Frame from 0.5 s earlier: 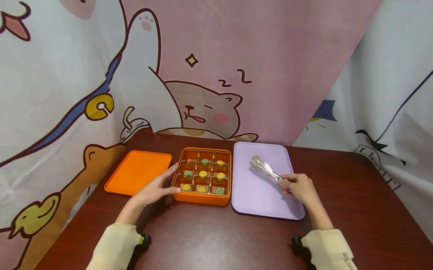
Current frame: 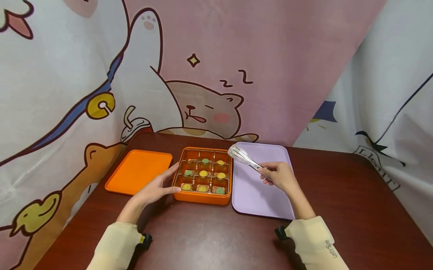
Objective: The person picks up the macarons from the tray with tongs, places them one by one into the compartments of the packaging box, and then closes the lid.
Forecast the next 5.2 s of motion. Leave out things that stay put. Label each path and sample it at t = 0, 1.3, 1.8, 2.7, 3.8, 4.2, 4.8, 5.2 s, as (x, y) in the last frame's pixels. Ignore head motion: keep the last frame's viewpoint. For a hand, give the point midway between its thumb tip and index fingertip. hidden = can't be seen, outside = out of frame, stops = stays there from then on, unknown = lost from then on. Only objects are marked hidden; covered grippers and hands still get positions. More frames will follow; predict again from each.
metal tongs: (256, 167) (213, 161) (213, 161) (212, 157) (265, 155) (300, 165) (316, 188) (317, 194)
green macaron: (234, 153) (194, 154) (194, 154) (191, 161) stops
right hand: (264, 169) (219, 163) (218, 164) (218, 160) (272, 157) (305, 168) (321, 192) (323, 196)

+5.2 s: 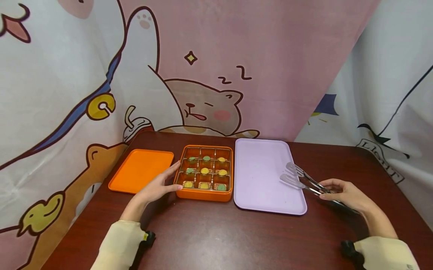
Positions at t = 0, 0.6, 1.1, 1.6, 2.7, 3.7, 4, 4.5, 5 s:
orange square box lid: (142, 171) (142, 171) (142, 171) (142, 171) (140, 174) (143, 169) (167, 152) (195, 138) (202, 152)
right hand: (324, 191) (330, 180) (305, 167) (241, 160) (158, 190) (179, 171) (203, 158) (235, 144) (239, 152)

